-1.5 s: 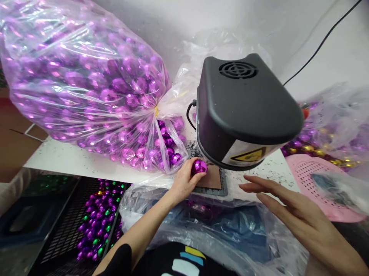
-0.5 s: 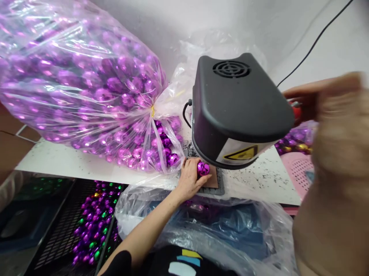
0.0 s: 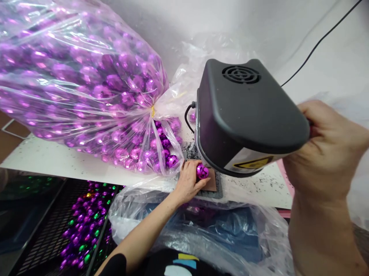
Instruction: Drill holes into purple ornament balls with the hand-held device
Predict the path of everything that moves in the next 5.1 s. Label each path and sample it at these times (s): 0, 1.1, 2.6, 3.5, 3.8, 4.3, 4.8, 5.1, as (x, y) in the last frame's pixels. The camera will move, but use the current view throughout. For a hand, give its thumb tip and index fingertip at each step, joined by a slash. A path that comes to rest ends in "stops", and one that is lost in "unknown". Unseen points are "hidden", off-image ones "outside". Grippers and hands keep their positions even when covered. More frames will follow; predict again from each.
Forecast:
drill press lever with red grip: (311, 126) (275, 202) (300, 120) hidden hidden hidden hidden hidden
large clear bag of purple balls: (86, 88) (86, 88) (57, 74) (63, 79) (73, 83) (68, 79) (72, 76) (72, 75)
left hand: (207, 176)/(204, 164) (209, 178)/(208, 164) (168, 155)/(164, 148) (138, 140)/(140, 141) (128, 135)/(133, 140) (130, 156)/(121, 149) (139, 160)/(115, 152) (143, 165)/(117, 152)
right hand: (276, 117)/(276, 128) (253, 188)/(251, 187) unknown

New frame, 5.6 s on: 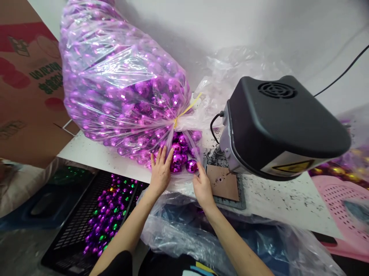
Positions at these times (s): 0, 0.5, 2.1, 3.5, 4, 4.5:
drill press lever with red grip: hidden hidden (336, 130) hidden (329, 192) (367, 161)
large clear bag of purple balls: (126, 86) (129, 96) stops
purple ornament ball: (177, 161) (183, 163) (224, 177) (223, 180) (224, 180) (211, 223)
left hand: (165, 166)/(172, 149) (187, 167)/(184, 155) (231, 182)/(226, 171) (232, 184)/(228, 176) (230, 187)/(227, 174) (195, 169)/(195, 162)
right hand: (189, 172)/(194, 162) (201, 195)/(194, 186) (343, 111)/(323, 129) unknown

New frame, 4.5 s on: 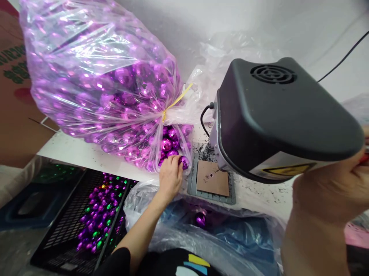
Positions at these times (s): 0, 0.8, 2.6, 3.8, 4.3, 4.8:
drill press lever with red grip: (363, 156) (353, 119) (300, 210) (322, 174) (364, 141) (355, 123)
purple ornament ball: (182, 162) (201, 170) (216, 172) (216, 180) (207, 224) hidden
purple ornament ball: hidden (166, 164) (166, 164) (166, 164) (180, 167) (196, 170)
left hand: (186, 165)/(186, 158) (194, 163)/(201, 163) (224, 180)/(219, 170) (219, 184)/(215, 170) (177, 156)/(174, 146) (196, 167)/(197, 156)
right hand: (346, 134)/(314, 139) (318, 105)/(307, 122) (275, 194)/(275, 195) (317, 170)/(295, 161) (344, 121)/(312, 130) (325, 105)/(308, 124)

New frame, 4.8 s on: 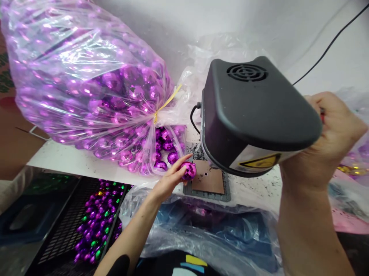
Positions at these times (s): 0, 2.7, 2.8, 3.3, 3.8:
drill press lever with red grip: (322, 116) (302, 167) (322, 150) (333, 153) (333, 125)
purple ornament ball: (189, 170) (208, 174) (204, 184) (179, 214) hidden
purple ornament ball: (172, 157) (172, 157) (172, 157) (178, 160) (184, 163)
left hand: (188, 167)/(190, 157) (217, 180)/(211, 167) (212, 188)/(208, 175) (176, 161)/(174, 153) (191, 167)/(183, 155)
right hand: (295, 101)/(284, 118) (291, 168)/(276, 160) (325, 144)/(288, 142) (317, 132)/(287, 136) (319, 109)/(289, 123)

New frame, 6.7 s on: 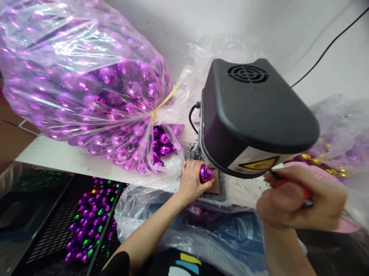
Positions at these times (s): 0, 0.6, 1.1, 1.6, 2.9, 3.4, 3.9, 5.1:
drill press lever with red grip: (290, 188) (306, 159) (321, 132) (316, 123) hidden hidden (324, 138) (318, 126)
purple ornament ball: hidden hidden (193, 173) (205, 174) (207, 171) (206, 184) (192, 223) hidden
left hand: (212, 179)/(208, 167) (173, 152)/(168, 146) (192, 173)/(194, 162) (211, 177)/(206, 166) (215, 177)/(208, 169) (212, 189)/(208, 175) (180, 153)/(180, 146) (208, 179)/(206, 166)

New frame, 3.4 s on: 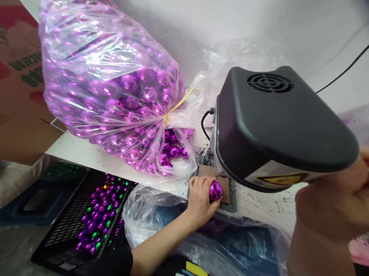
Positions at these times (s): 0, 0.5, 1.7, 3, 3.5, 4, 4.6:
drill press lever with red grip: hidden (360, 154) (351, 140) hidden hidden hidden outside
purple ornament ball: (215, 191) (200, 231) hidden hidden hidden hidden hidden
purple ornament ball: hidden hidden (214, 179) (215, 180) (215, 179) (200, 225) hidden
purple ornament ball: hidden hidden (181, 156) (181, 156) (181, 156) (181, 156) (199, 175)
left hand: (221, 197)/(217, 181) (188, 156)/(189, 150) (217, 186)/(215, 172) (222, 187)/(220, 177) (222, 186)/(220, 176) (198, 187)/(197, 174) (200, 181)/(199, 166)
right hand: (321, 156)/(310, 156) (331, 130)/(313, 138) (317, 120)/(304, 131) unknown

